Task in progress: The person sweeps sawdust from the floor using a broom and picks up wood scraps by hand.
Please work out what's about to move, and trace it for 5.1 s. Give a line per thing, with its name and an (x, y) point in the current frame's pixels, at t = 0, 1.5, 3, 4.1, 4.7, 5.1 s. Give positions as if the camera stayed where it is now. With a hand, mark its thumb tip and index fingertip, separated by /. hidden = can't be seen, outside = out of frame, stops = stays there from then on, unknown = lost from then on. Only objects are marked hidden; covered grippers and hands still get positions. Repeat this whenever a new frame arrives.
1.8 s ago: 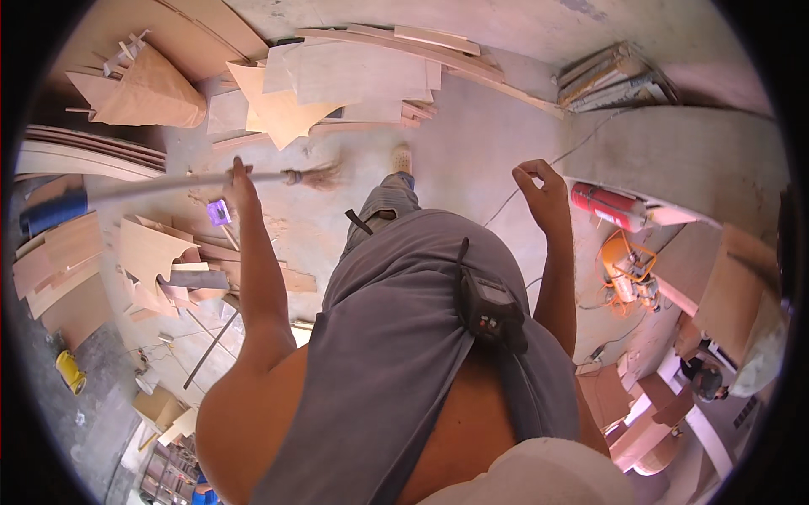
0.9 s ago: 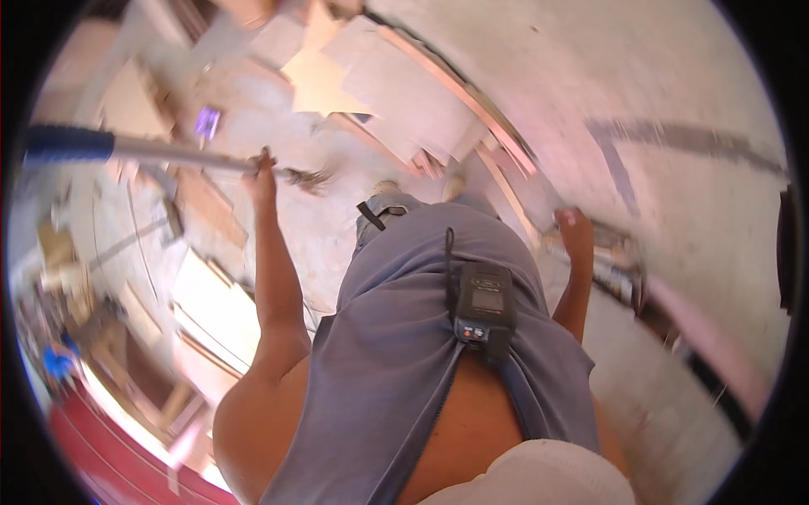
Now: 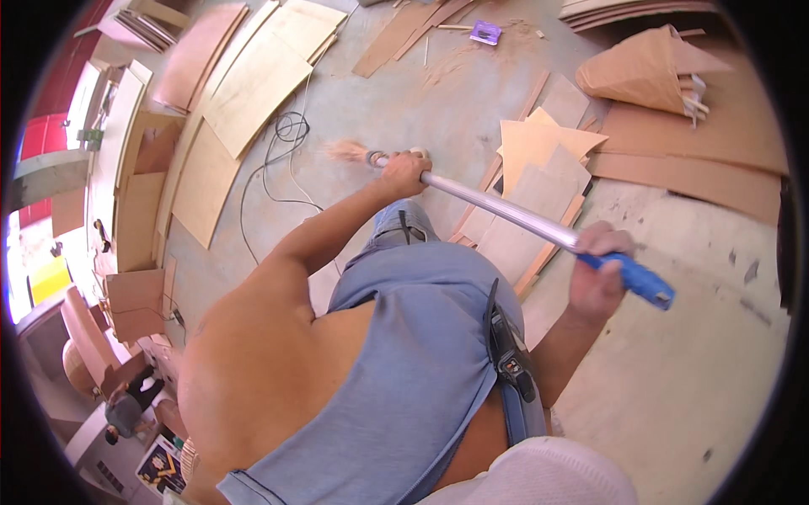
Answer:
straw broom with metal handle and blue grip: (499, 206) (579, 12) (637, 19) (603, 115) (625, 66) (645, 50)
left hand: (427, 182)/(427, 174) (531, 42)/(526, 33) outside outside outside unknown

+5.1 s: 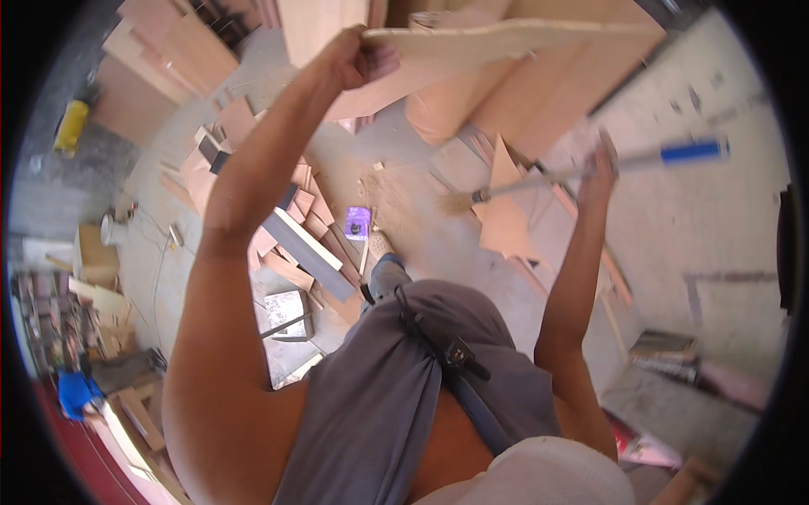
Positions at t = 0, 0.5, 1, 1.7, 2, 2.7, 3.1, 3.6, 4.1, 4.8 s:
straw broom with metal handle and blue grip: (575, 173) (583, 231) (587, 257) (540, 468) (516, 487) (537, 501) (563, 494) (557, 498) (554, 493) (604, 455)
large plywood offcut with wavy edge: (487, 48) (516, 161) (539, 190) (560, 211) (599, 268) (599, 321) (617, 331) (600, 334) (589, 323) (583, 332)
left hand: (361, 30)/(386, 41) (472, 139)/(486, 154) (500, 199)/(500, 193) (591, 233)/(584, 224) (658, 272)/(652, 259) (597, 320)/(597, 312) (617, 346)/(618, 341) (596, 321)/(593, 311) (579, 304)/(571, 293) (531, 324)/(526, 317)
right hand: (599, 146)/(600, 133) (618, 178)/(608, 170) (614, 218)/(600, 220) (574, 491)/(569, 484) outside outside outside outside outside (632, 449)/(627, 451)

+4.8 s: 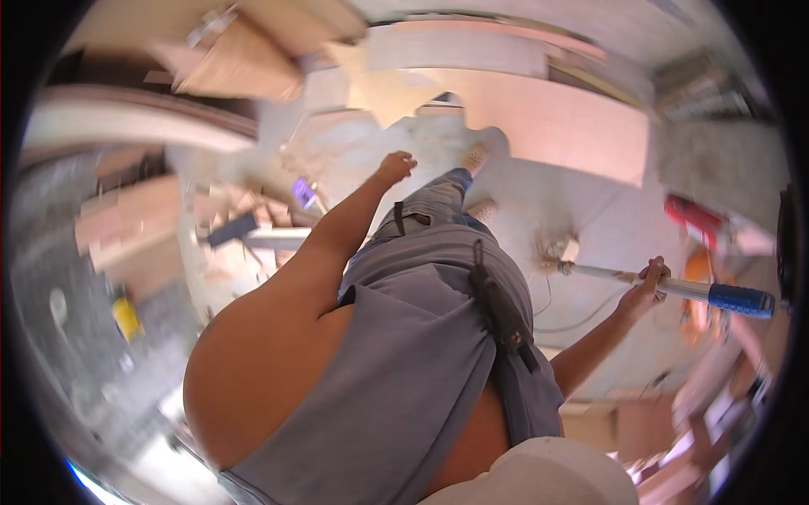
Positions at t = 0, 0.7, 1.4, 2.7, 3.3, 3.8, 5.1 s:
straw broom with metal handle and blue grip: (636, 279) (328, 179) (136, 132) (143, 51) stops
left hand: (414, 166)/(412, 162) (327, 250)/(328, 246) (299, 275)/(305, 274) (253, 226)/(265, 230) (242, 249)/(253, 248) (228, 220)/(242, 223) (238, 237)/(249, 235)
right hand: (660, 262)/(653, 269) (265, 154)/(297, 157) (103, 112)/(113, 108) (147, 93)/(147, 85) (188, 175)/(191, 167) (210, 216)/(215, 208) (242, 222)/(250, 213)

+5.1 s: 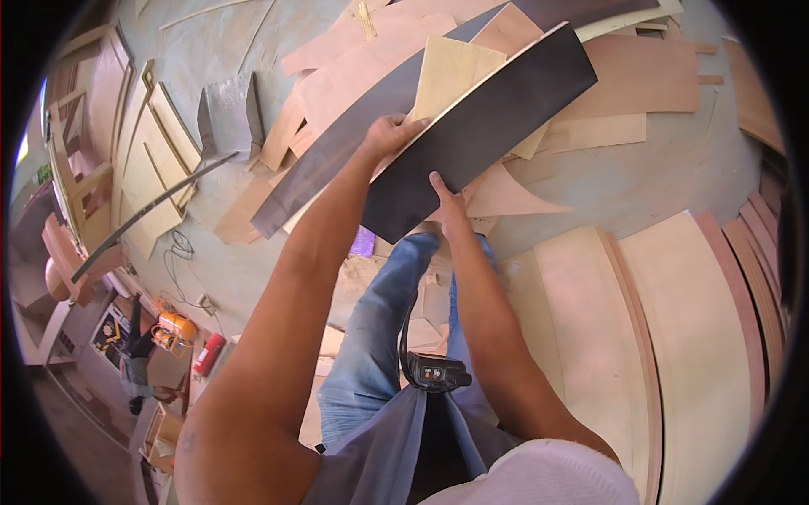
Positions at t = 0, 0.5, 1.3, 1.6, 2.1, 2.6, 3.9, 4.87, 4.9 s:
black rectangular panel: (480, 130) (469, 175) (162, 459) (212, 502) (289, 416) (282, 417) (278, 437) hidden hidden
small pale board and pink plywood scrap bunch: (458, 73) (441, 84) (140, 343) (190, 433) (333, 437) (397, 429) (307, 433) hidden hidden
left hand: (429, 124)/(412, 127) (430, 170)/(402, 151) (174, 392)/(186, 351) (208, 454)/(212, 423) (334, 447)/(339, 444) (392, 440)/(403, 439) (306, 446)/(319, 449) (339, 390)/(343, 382) (336, 389)/(341, 381)
right hand: (431, 175)/(440, 176) (445, 215)/(459, 207) (280, 402)/(269, 341) (269, 457)/(260, 415) (298, 330)/(298, 318) (272, 397)/(274, 386) (284, 377)/(283, 361) (390, 351)/(403, 335) (396, 348)/(410, 332)

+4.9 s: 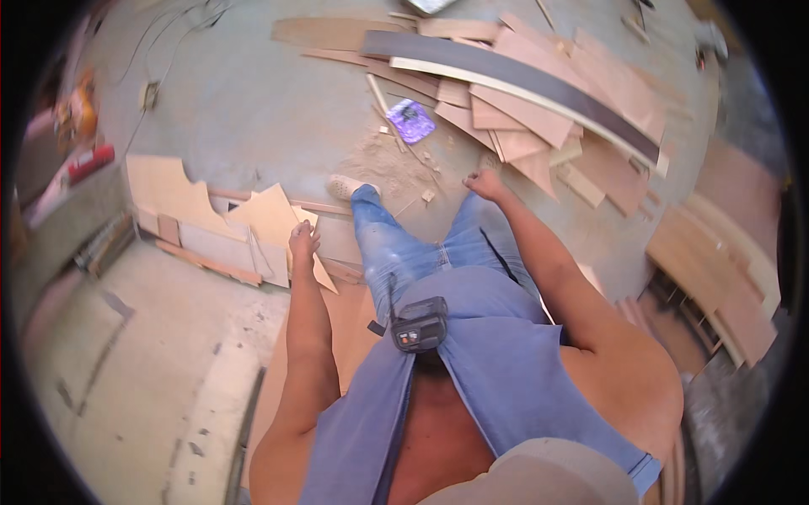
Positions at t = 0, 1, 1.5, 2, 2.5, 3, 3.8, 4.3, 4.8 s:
long dark and pale veneer strips: (531, 85) (567, 94) (554, 93) (557, 96) (568, 80) (544, 57) (392, 276) (247, 322) (154, 342)
bunch of squarish pink plywood scraps: (533, 112) (533, 112) (533, 112) (544, 123) (545, 121) (550, 104) (590, 132) (543, 129) (444, 67)
left hand: (313, 221)/(309, 221) (523, 80)/(514, 52) (519, 96)/(513, 69) (518, 106)/(502, 90) (507, 95)/(488, 84) (424, 113)/(401, 106) (376, 240)/(355, 243) (263, 280)/(253, 279) (211, 288)/(208, 292)
right hand: (464, 183)/(471, 182) (518, 159)/(510, 163) (507, 128)/(498, 134) (531, 120)/(515, 122) (532, 119)/(527, 123) (559, 124)/(556, 125) (613, 154)/(615, 154) (572, 150)/(574, 139) (496, 101)/(506, 91)

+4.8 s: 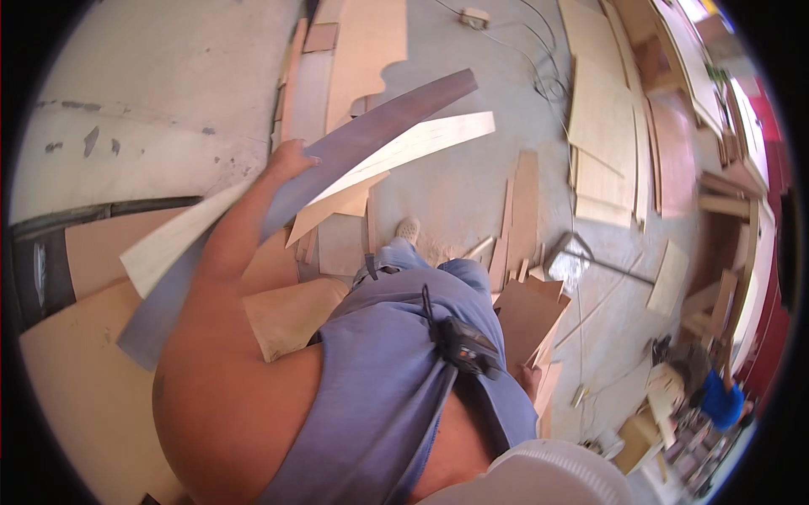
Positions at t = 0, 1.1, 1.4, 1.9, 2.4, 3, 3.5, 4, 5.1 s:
long dark and pale veneer strips: (322, 164) (293, 101) (295, 83) (333, 106) stops
bunch of squarish pink plywood scraps: (528, 322) (559, 154) (553, 126) (505, 93) (389, 43) (338, 27) stops
left hand: (317, 163)/(305, 152) (278, 85)/(269, 94) (272, 60)/(266, 67) (325, 168)/(318, 175) (325, 195)/(323, 204) (334, 184)/(328, 192) (313, 91)/(306, 96) (312, 154)/(310, 164) (331, 14)/(328, 24)
right hand: (518, 364)/(524, 364) (581, 169)/(586, 168) (574, 127)/(581, 128) (508, 64)/(518, 70) outside (495, 154)/(512, 168) (491, 133)/(495, 145) (485, 134)/(489, 147) outside

